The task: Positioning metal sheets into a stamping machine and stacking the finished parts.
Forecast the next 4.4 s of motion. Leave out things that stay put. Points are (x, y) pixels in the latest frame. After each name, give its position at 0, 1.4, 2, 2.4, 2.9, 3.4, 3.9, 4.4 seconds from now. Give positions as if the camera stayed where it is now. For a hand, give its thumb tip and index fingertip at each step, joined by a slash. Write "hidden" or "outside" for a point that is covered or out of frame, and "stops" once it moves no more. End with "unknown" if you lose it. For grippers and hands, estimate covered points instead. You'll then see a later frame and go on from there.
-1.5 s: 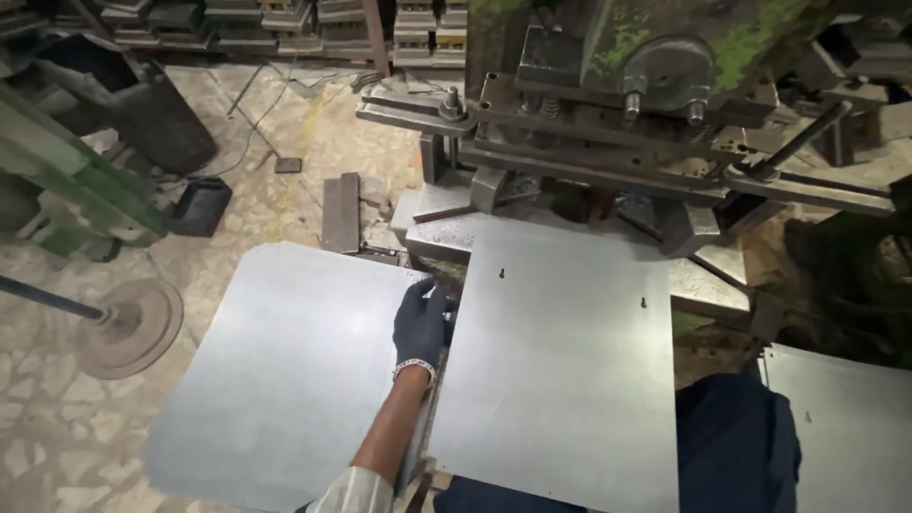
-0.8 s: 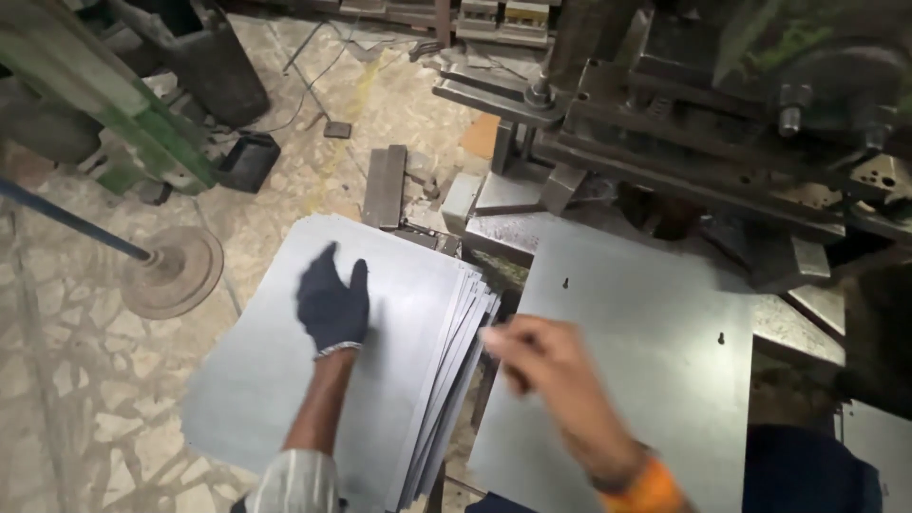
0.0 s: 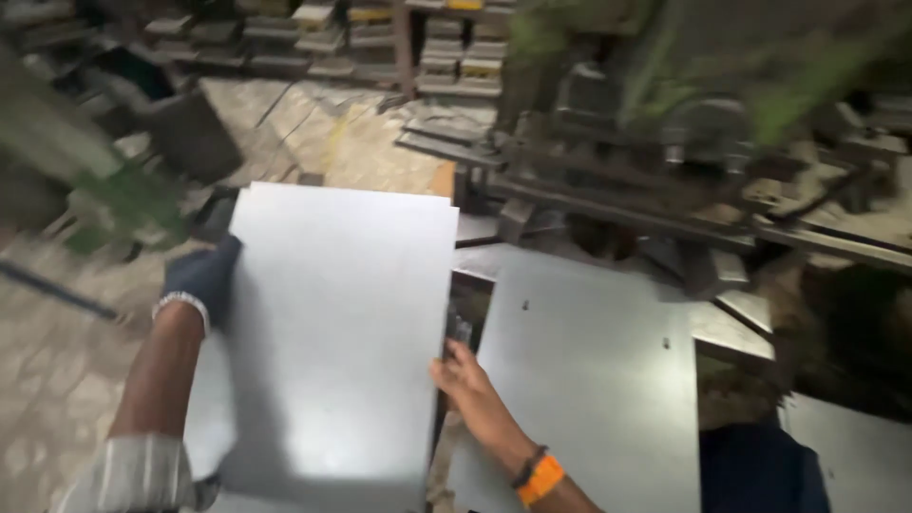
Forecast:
grey metal sheet: (338, 342) (651, 269) (650, 268) (651, 263) (638, 262) (647, 267) (617, 387) (618, 401)
left hand: (234, 244)/(226, 268) (567, 219)/(547, 219) (567, 222)/(543, 223) (571, 222)/(544, 225) (567, 220)/(539, 223) (570, 223)/(541, 221) (524, 344)/(513, 326) (449, 285)/(433, 270)
right hand: (436, 371)/(453, 341) (745, 261)/(748, 263) (745, 261)/(748, 263) (740, 259)/(745, 261) (726, 260)/(729, 261) (739, 269)/(742, 257) (720, 402)/(720, 380) (523, 349)/(522, 323)

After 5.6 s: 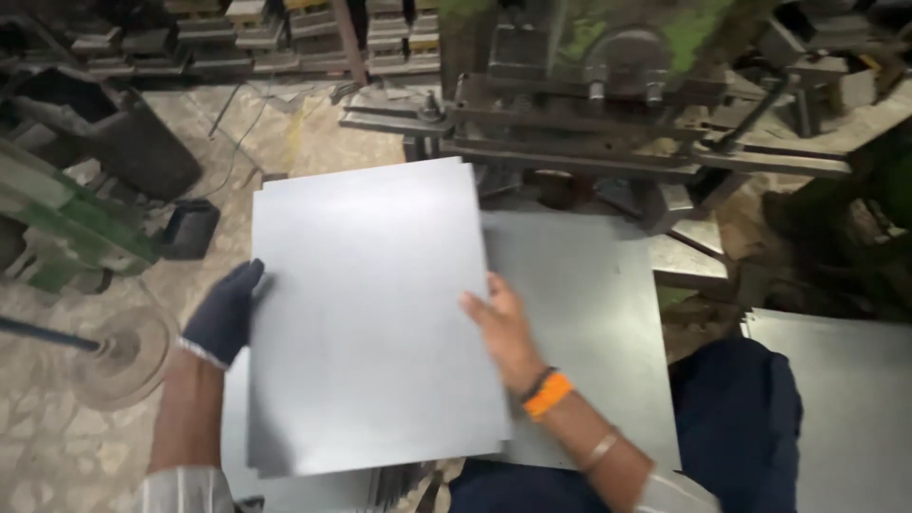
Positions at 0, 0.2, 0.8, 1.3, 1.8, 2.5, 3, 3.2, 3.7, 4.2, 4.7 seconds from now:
grey metal sheet: (370, 313) (485, 304) (555, 224) (560, 212) (555, 218) (552, 216) (562, 244) (549, 318) (545, 326) stops
grey metal sheet: (239, 420) (239, 420) (239, 420) (239, 420) (239, 420) (239, 420) (239, 420) (239, 420) (239, 420) (239, 420) (248, 337)
left hand: (254, 274)/(256, 271) (360, 290)/(363, 295) (492, 207)/(468, 205) (495, 184)/(475, 187) (491, 186)/(471, 189) (491, 182)/(466, 187) (501, 237)/(470, 220) (473, 311)/(450, 282) (406, 288)/(386, 268) (250, 323)/(186, 351) (159, 323)/(135, 352)
right hand: (471, 299)/(477, 279) (609, 298)/(610, 282) (663, 215)/(666, 206) (666, 189)/(667, 183) (661, 196)/(660, 195) (652, 192)/(651, 190) (665, 243)/(665, 224) (656, 314)/(653, 296) (578, 317)/(587, 284) (366, 356)/(365, 314) (357, 376)/(356, 337)

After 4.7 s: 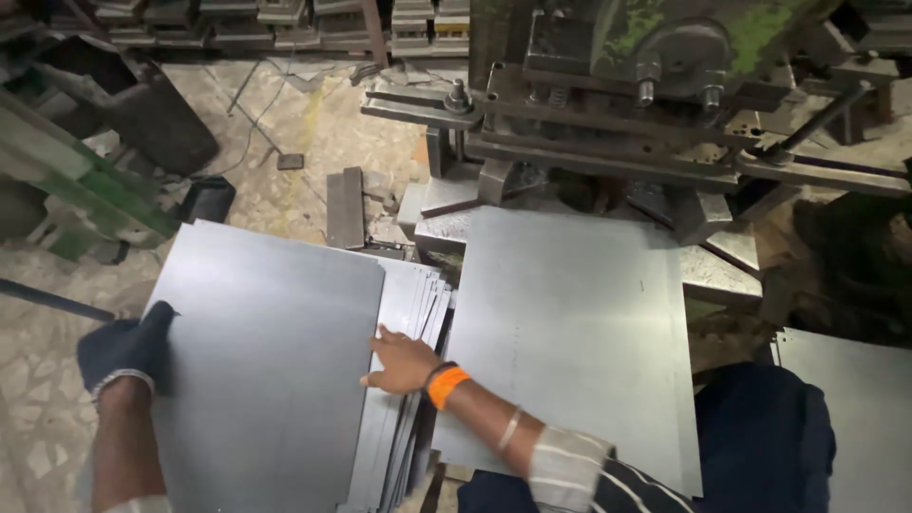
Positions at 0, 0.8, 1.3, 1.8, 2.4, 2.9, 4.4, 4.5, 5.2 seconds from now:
grey metal sheet: (256, 370) (578, 311) (606, 262) (592, 254) (595, 212) (596, 217) (595, 216) (591, 215) (581, 347)
left hand: (167, 311)/(141, 339) (468, 306)/(464, 284) (493, 245)/(494, 232) (489, 242)/(503, 225) (523, 176)/(498, 185) (526, 172)/(506, 181) (531, 173)/(503, 184) (537, 172)/(505, 183) (499, 322)/(478, 286)
right hand: (369, 382)/(369, 339) (731, 334)/(733, 297) (758, 283)/(753, 267) (724, 270)/(722, 260) (711, 207)/(718, 211) (712, 206)/(721, 213) (701, 207)/(706, 210) (698, 205)/(701, 202) (696, 353)/(693, 341)

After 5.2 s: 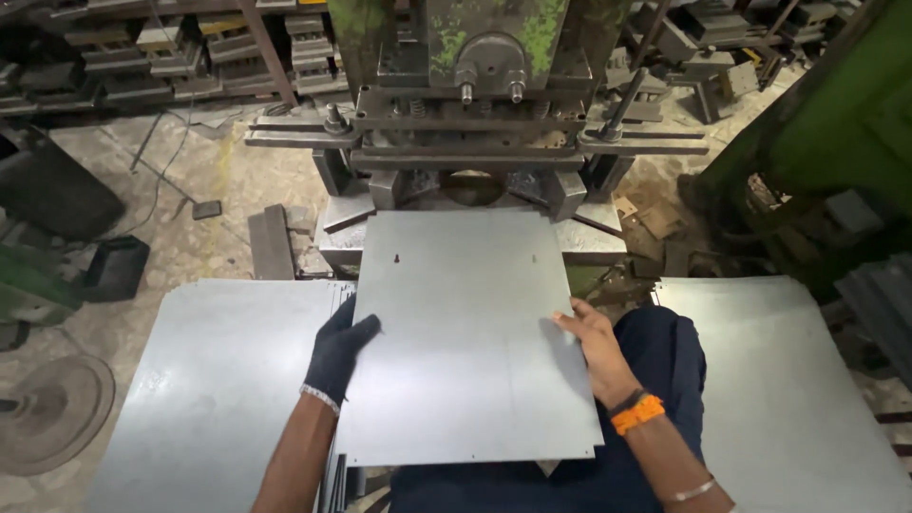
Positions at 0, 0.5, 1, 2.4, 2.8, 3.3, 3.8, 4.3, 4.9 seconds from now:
grey metal sheet: (221, 396) (221, 396) (207, 410) (482, 227) (479, 207) (482, 205) stops
left hand: (379, 321)/(361, 293) (290, 287)/(273, 273) (121, 367)/(87, 399) (387, 213)/(383, 206) (410, 195)/(397, 191) (415, 186)/(401, 188) (413, 181)/(396, 187) (416, 177)/(395, 188) (407, 178)/(391, 186)
right hand: (557, 315)/(557, 305) (411, 305)/(404, 284) (282, 394)/(280, 355) (566, 217)/(567, 211) (558, 183)/(569, 180) (561, 183)/(568, 182) (561, 179)/(566, 182) (561, 181)/(564, 185) (552, 179)/(555, 182)

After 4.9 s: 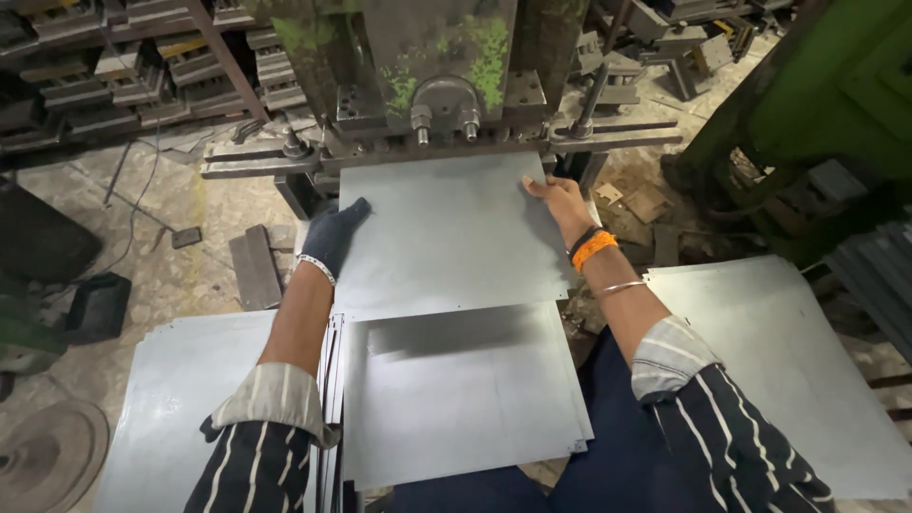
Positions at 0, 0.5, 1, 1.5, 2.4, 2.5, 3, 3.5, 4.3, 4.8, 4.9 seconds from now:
grey metal sheet: (447, 219) (452, 286) (446, 328) (465, 357) stops
grey metal sheet: (214, 420) (214, 420) (214, 420) (214, 420) (223, 403) (294, 377) (463, 282) (454, 256) (450, 215) stops
left hand: (375, 198)/(361, 206) (363, 280)/(359, 271) (319, 277)/(307, 274) (200, 364)/(130, 376) (94, 361)/(105, 377) (178, 339)/(181, 345) (352, 281)/(362, 276) (373, 248)/(361, 241) (375, 201)/(363, 200) stops
right hand: (532, 184)/(535, 187) (538, 260)/(548, 238) (515, 296)/(525, 261) (289, 373)/(278, 343) (340, 345)/(343, 328) (387, 328)/(382, 321) (552, 251)/(553, 234) (536, 228)/(544, 229) (538, 188)/(542, 184) stops

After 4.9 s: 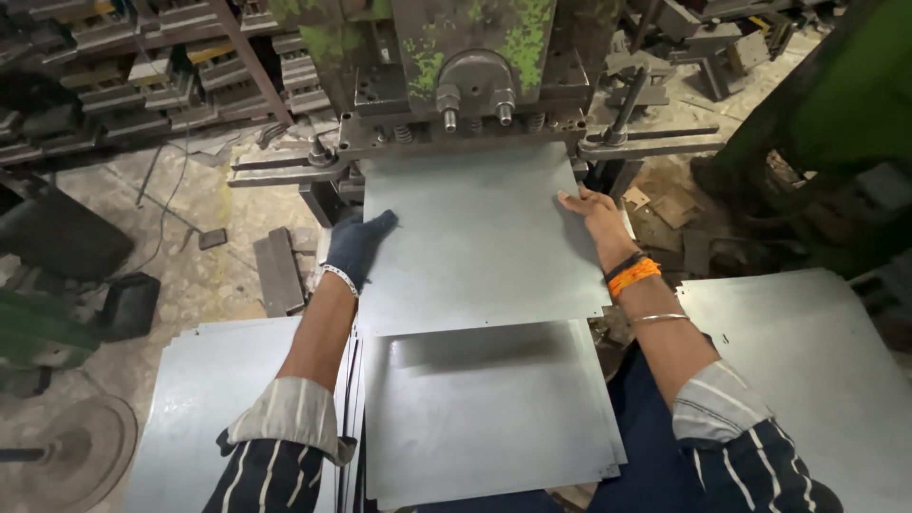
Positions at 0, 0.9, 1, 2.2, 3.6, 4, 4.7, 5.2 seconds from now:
grey metal sheet: (476, 229) (478, 238) (476, 240) (483, 389) stops
grey metal sheet: (239, 430) (239, 430) (239, 430) (239, 430) (470, 293) (479, 244) stops
left hand: (395, 218)/(383, 219) (401, 221)/(387, 223) (399, 223)/(385, 222) (299, 317)/(290, 298) (338, 295)/(345, 283) (410, 243)/(389, 239) (399, 218)/(379, 222) (401, 213)/(373, 221)
right hand: (568, 199)/(574, 201) (563, 205)/(569, 210) (560, 205)/(564, 208) (483, 334)/(483, 302) (560, 281)/(565, 287) (570, 214)/(573, 202) (569, 199)/(572, 194) (563, 196)/(564, 191)

